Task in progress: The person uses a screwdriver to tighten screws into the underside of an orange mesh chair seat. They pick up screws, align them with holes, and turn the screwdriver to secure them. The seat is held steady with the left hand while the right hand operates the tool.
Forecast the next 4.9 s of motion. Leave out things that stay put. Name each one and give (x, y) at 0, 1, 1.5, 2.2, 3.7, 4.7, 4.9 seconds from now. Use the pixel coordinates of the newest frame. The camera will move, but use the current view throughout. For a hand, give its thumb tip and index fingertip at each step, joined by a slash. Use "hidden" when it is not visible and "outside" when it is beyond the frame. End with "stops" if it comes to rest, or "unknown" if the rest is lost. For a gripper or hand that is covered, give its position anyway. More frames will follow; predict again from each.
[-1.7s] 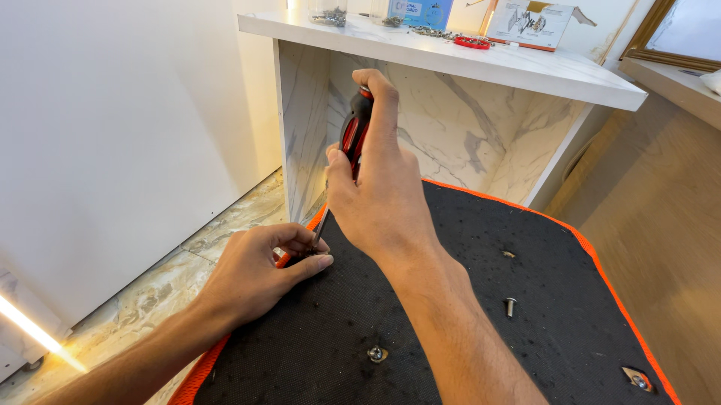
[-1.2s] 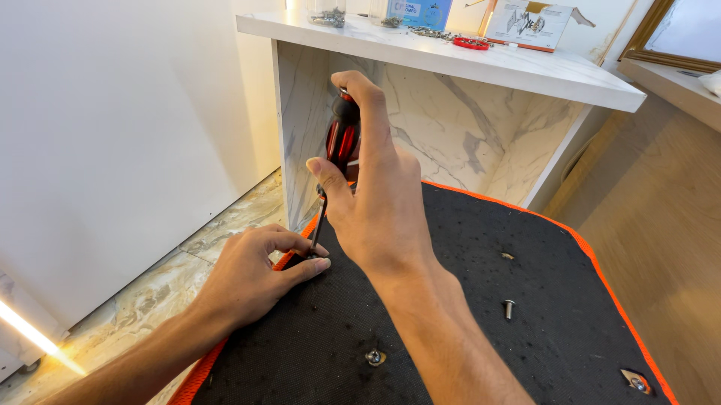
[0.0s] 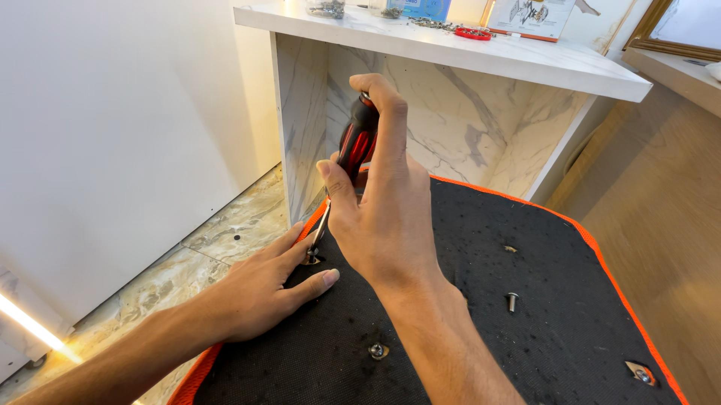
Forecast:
red and black screwdriver: (345, 171) (361, 170) (356, 169) (347, 167) (358, 173) (371, 181) (367, 181)
left hand: (329, 275)/(312, 229) (329, 278)/(312, 231) (329, 279)/(311, 234) (328, 277)/(308, 235) (328, 274)/(297, 225) stops
right hand: (326, 160)/(364, 85) (351, 163)/(391, 84) (339, 158)/(378, 81) (335, 157)/(366, 77) (342, 159)/(381, 98) (367, 157)/(408, 100) (366, 159)/(403, 108)

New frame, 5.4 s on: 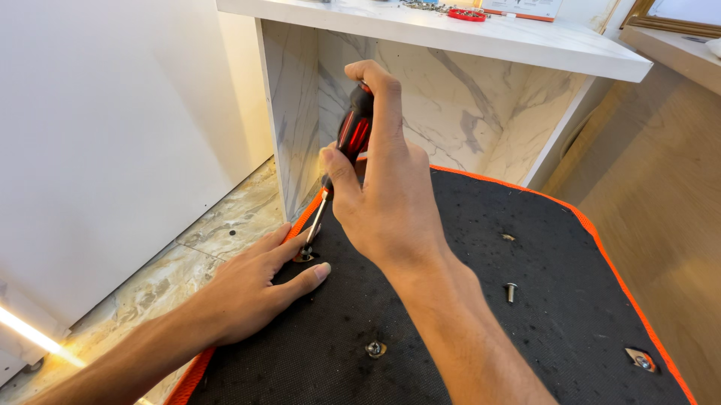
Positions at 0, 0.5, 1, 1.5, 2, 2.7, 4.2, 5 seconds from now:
left hand: (321, 272)/(305, 232) (320, 269)/(308, 226) (319, 270)/(317, 230) (320, 270)/(303, 226) (322, 271)/(289, 220) (322, 273)/(292, 221) (322, 272)/(299, 219) (313, 265)/(311, 226)
right hand: (323, 145)/(358, 70) (324, 139)/(360, 79) (343, 146)/(377, 78) (310, 141)/(345, 65) (342, 142)/(376, 83) (328, 144)/(358, 79) (335, 136)/(368, 82) (344, 151)/(376, 77)

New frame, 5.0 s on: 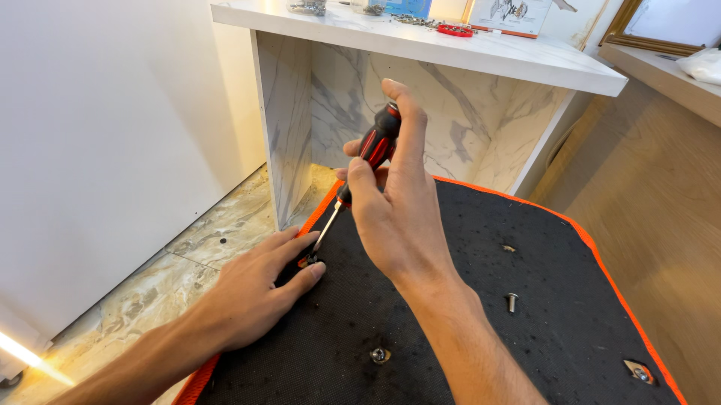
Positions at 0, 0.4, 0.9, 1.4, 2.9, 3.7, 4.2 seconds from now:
red and black screwdriver: (358, 175) (366, 174) (368, 177) (368, 196) (349, 183) (317, 179) (310, 182)
small silver screw: (311, 260) (313, 257) (316, 258) (303, 261) (298, 262) (293, 273) (288, 283)
left hand: (319, 269)/(314, 230) (306, 261)/(309, 244) (322, 267)/(312, 252) (313, 265)/(304, 253) (296, 270)/(298, 248) (302, 281)/(295, 257) (319, 293)/(288, 243)
right hand: (356, 158)/(388, 88) (379, 148)/(397, 109) (397, 145)/(370, 146) (391, 175)/(365, 160) (363, 120)/(367, 135) (307, 154)/(339, 82) (300, 153)/(334, 77)

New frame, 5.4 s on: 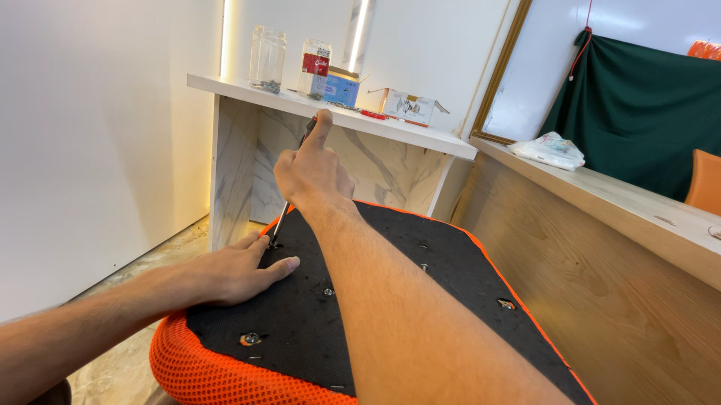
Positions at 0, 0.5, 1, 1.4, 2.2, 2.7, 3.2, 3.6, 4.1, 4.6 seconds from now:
red and black screwdriver: (295, 177) (289, 174) (307, 184) (286, 173) (290, 179) (287, 177) (280, 173) (273, 172) (301, 176) (306, 182)
right hand: (291, 156)/(328, 107) (277, 163)/(304, 102) (296, 167)/(339, 117) (276, 161)/(302, 103) (285, 163)/(310, 106) (274, 169)/(300, 108) (273, 163)/(294, 101) (262, 165)/(276, 100) (301, 167)/(324, 121) (301, 169)/(334, 126)

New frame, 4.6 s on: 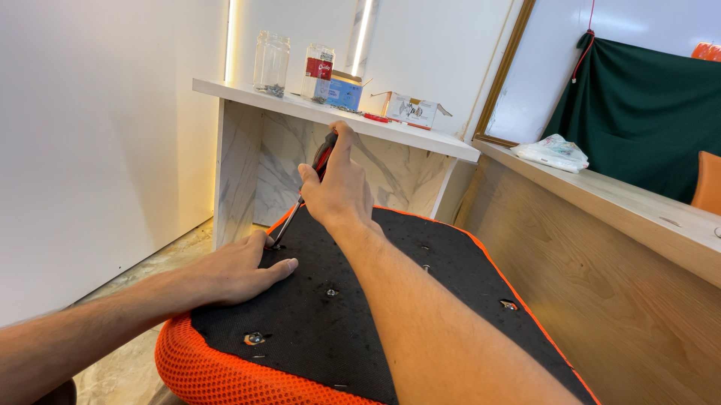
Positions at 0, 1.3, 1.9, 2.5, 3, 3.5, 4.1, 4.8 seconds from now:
red and black screwdriver: (310, 185) (300, 181) (308, 184) (289, 158) (298, 167) (290, 168) (305, 175) (308, 177)
small silver screw: (275, 246) (273, 246) (273, 245) (275, 228) (277, 233) stops
left hand: (291, 263)/(263, 243) (291, 263)/(262, 246) (289, 262)/(265, 243) (295, 248)/(268, 225) (296, 254)/(272, 229) (298, 255)/(274, 235) stops
right hand: (305, 172)/(338, 128) (294, 162)/(323, 120) (305, 174)/(340, 122) (278, 153)/(299, 89) (295, 161)/(313, 101) (284, 165)/(294, 103) (295, 168)/(325, 112) (303, 172)/(334, 119)

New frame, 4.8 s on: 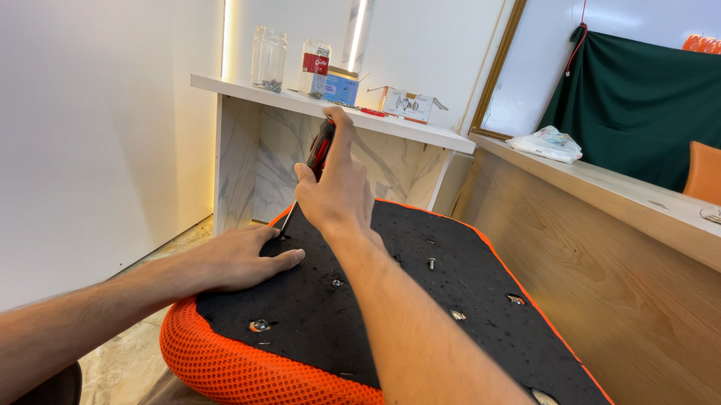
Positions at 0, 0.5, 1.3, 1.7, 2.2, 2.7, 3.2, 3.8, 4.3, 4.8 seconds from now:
red and black screwdriver: (309, 175) (337, 196) (297, 177) (299, 174) (302, 173) (305, 175) (301, 174) (305, 173) (308, 177) (292, 172)
right hand: (304, 170)/(336, 116) (342, 184)/(385, 161) (287, 165)/(313, 111) (291, 163)/(316, 108) (295, 161)/(320, 110) (300, 165)/(324, 119) (295, 159)/(317, 116) (298, 149)/(322, 103) (306, 159)/(330, 112) (287, 158)/(315, 103)

